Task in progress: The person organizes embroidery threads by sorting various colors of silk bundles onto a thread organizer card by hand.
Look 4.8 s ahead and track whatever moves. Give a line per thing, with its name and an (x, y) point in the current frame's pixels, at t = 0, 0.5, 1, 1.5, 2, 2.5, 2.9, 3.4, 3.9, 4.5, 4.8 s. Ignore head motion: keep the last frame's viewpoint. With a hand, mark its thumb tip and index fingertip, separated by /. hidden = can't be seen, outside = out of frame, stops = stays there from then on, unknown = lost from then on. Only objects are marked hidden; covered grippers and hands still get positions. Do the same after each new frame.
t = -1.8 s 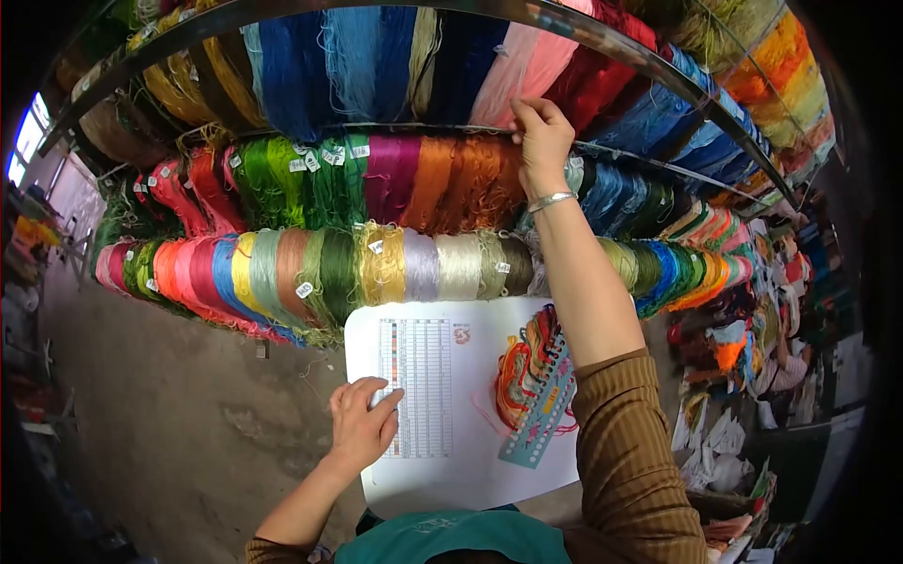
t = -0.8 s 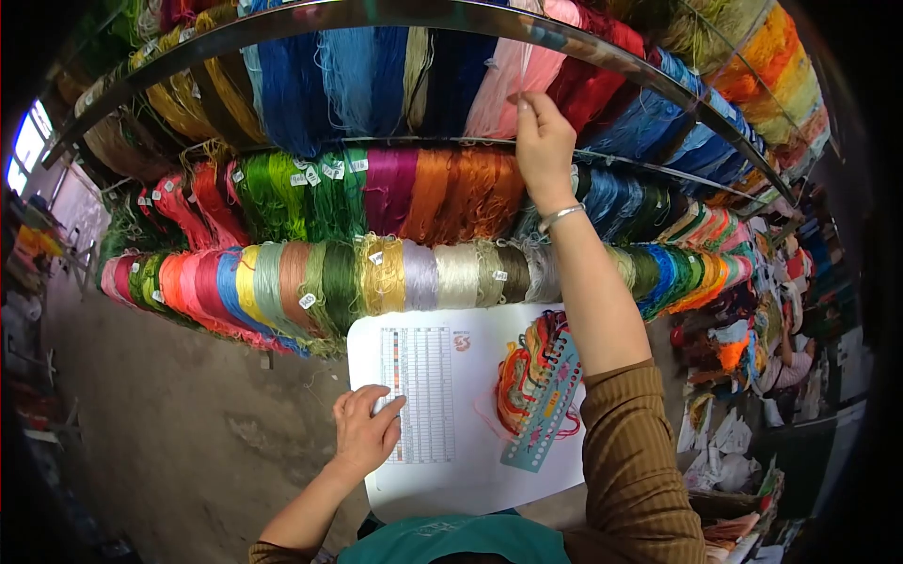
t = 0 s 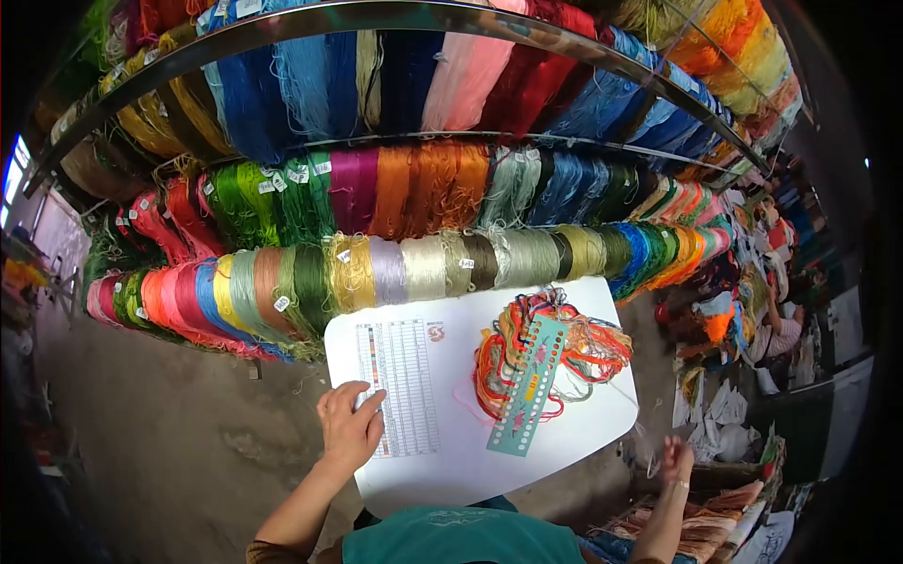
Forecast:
pale pink thread strand: (642, 423) (541, 157) (549, 159) (550, 157) (550, 146) (495, 73) (513, 95) (685, 341) (711, 444) (705, 397) (711, 392)
left hand: (376, 419)/(382, 399) (376, 420)/(382, 398) (376, 420)/(381, 398) (375, 420)/(382, 398) (376, 420)/(381, 398) (376, 421)/(382, 399) (376, 421)/(381, 400) (377, 420)/(382, 400) (513, 404)/(520, 388) (691, 404)/(680, 408) (756, 396)/(746, 399)
right hand: (677, 438)/(674, 441) (481, 94)/(485, 83) (461, 62)/(467, 63) (465, 62)/(469, 66) (462, 37)/(459, 39) (465, 72)/(464, 76) (491, 94)/(485, 100) (706, 408)/(705, 410) (735, 397)/(730, 406) (720, 404)/(714, 405) (651, 404)/(647, 386)

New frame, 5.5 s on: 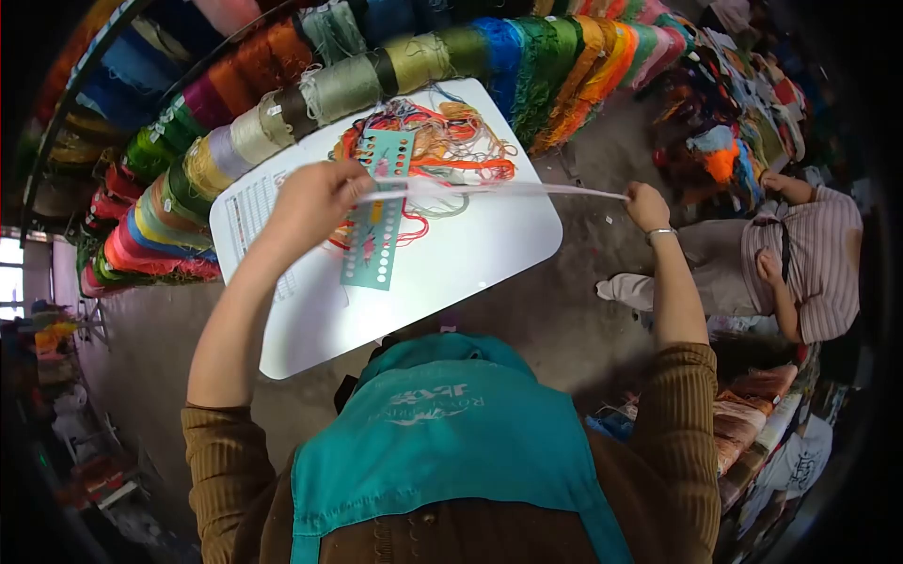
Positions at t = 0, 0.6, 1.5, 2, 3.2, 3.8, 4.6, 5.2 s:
pale pink thread strand: (494, 189) (352, 260) (341, 280) (345, 279) (376, 263) (438, 247) (435, 253) (441, 245)
left hand: (367, 184)/(362, 184) (349, 274)/(356, 255) (327, 289)/(317, 260) (326, 285)/(325, 265) (344, 276)/(344, 276) (349, 278)/(356, 275) (327, 281)/(336, 282) (350, 277)/(355, 287)
right hand: (627, 202)/(628, 193) (371, 269)/(350, 203) (337, 295)/(337, 277) (345, 282)/(350, 279) (365, 263)/(367, 260) (364, 272)/(368, 267) (352, 278)/(360, 267) (352, 266)/(359, 255)

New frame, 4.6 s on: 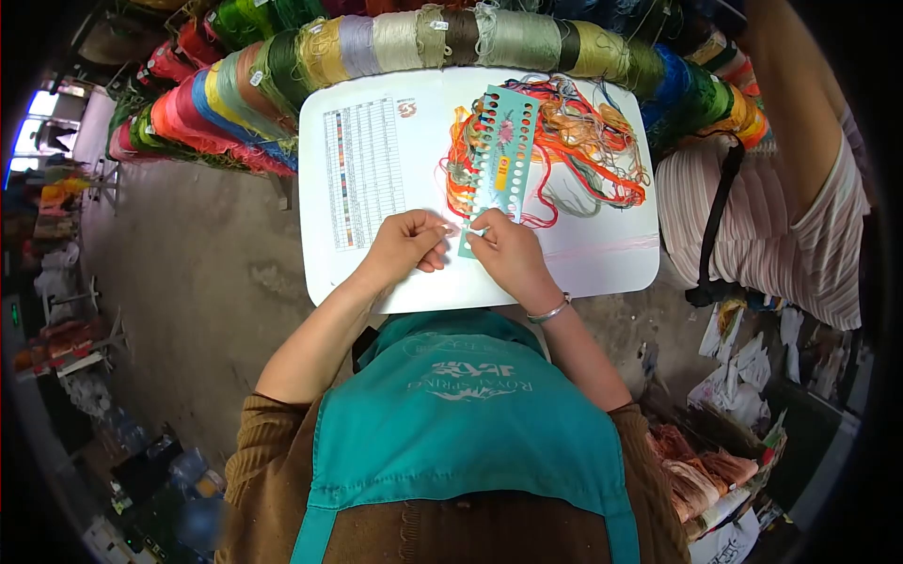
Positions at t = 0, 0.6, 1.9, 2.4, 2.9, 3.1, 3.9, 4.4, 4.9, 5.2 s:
pale pink thread strand: (564, 250) (576, 247) (354, 168) (360, 180) (379, 159) (374, 150) (365, 142) stops
left hand: (441, 232)/(448, 237) (472, 240)/(474, 251) (332, 199)/(339, 188) (380, 235)/(393, 205) (316, 134)/(334, 118) (313, 125)/(327, 112) (328, 195)/(335, 173) (320, 199)/(333, 173) (329, 202)/(337, 173) (339, 202)/(339, 173)
right hand: (470, 240)/(481, 231) (475, 228)/(483, 218) (517, 205)/(531, 190) (482, 205)/(515, 151) (480, 206)/(494, 172) (480, 206)/(493, 171) (478, 202)/(495, 168) (481, 201)/(498, 168) (404, 213)/(396, 181) (406, 204)/(408, 167)

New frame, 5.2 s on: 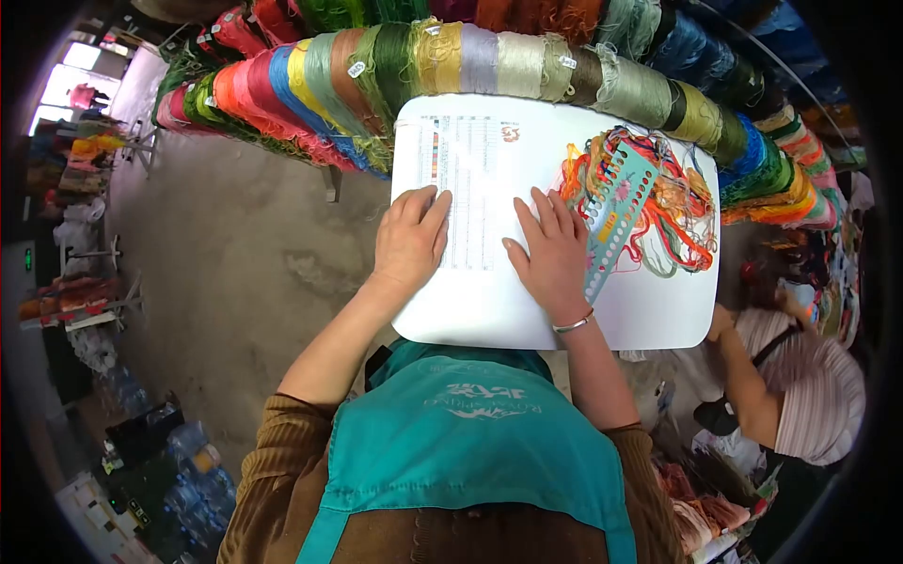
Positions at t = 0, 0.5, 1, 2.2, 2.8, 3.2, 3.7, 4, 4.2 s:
teal thread organizer card: (610, 226) (610, 251) (598, 265) stops
left hand: (440, 227)/(446, 197) (434, 225)/(444, 195) (428, 210)/(442, 182) (430, 215)/(458, 188) (416, 207)/(448, 190) outside unknown
right hand: (512, 242)/(522, 206) (511, 238)/(531, 206) (501, 222)/(527, 196) (521, 225)/(539, 205) (493, 206)/(498, 186) (397, 66)/(403, 61) outside outside outside

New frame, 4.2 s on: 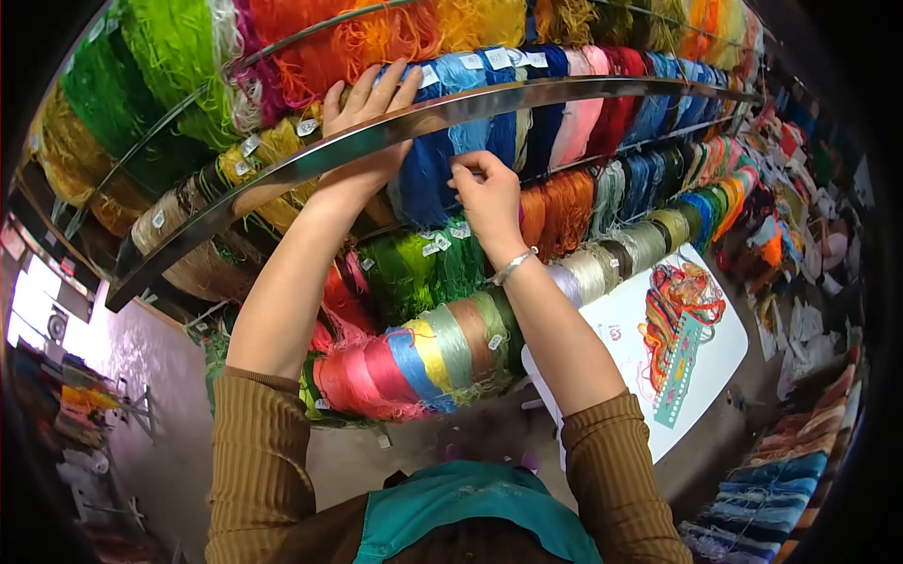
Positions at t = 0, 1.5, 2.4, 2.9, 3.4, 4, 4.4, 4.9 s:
blue thread strand: (459, 162) (591, 264) (755, 410) (722, 418) (686, 402) (691, 390) (690, 404) (680, 408)
printed color chart sheet: (600, 360) (600, 360) (600, 360) (600, 360) (600, 360) (592, 385) stops
left hand: (410, 113)/(421, 70) (401, 122)/(425, 74) (744, 416)/(739, 421) (719, 414)/(713, 412) (661, 407)/(655, 404) (649, 422)/(650, 412) (672, 416)/(668, 411) (670, 410)/(672, 411)
right hand: (455, 167)/(452, 165) (679, 369)/(676, 371) (766, 415)/(762, 412) (711, 430)/(718, 391) (681, 398)/(680, 398) (686, 385)/(686, 387) (682, 403)/(683, 404) (681, 408)/(684, 407)

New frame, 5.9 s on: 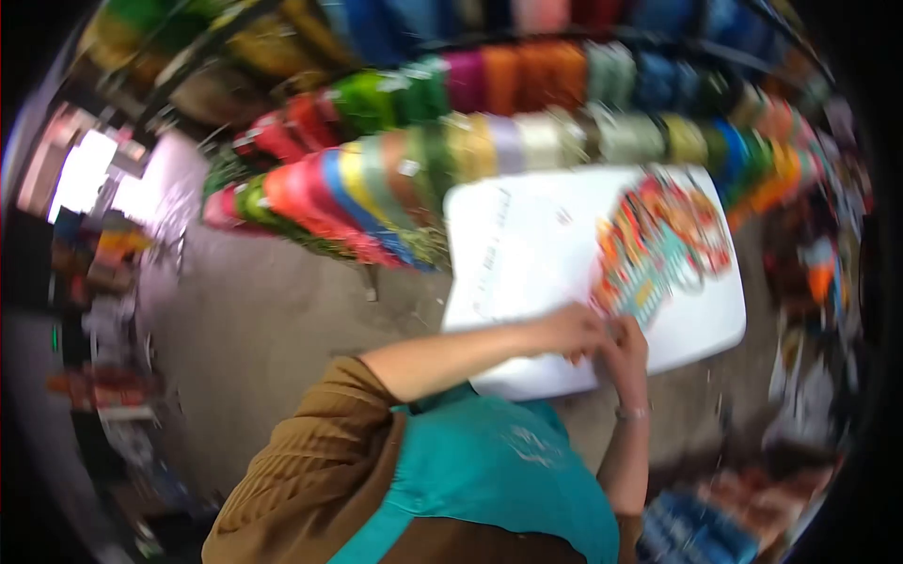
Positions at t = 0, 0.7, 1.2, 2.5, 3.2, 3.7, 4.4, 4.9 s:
teal thread organizer card: (639, 292) (634, 288) (635, 289) (655, 241) (786, 155) (627, 278) stops
blue thread strand: (605, 334) (593, 324) (490, 274) (541, 230) (623, 251) (680, 269) stops
left hand: (605, 336)/(595, 349) (582, 305)/(570, 315) (404, 209)/(396, 203) (546, 282)/(554, 268) (530, 333)/(538, 297) (497, 274)/(501, 255) stops
right hand: (601, 331)/(608, 327) (610, 328)/(609, 321) (614, 328)/(612, 319) (682, 253)/(679, 237) (799, 127)/(791, 104) (640, 278)/(643, 267) stops

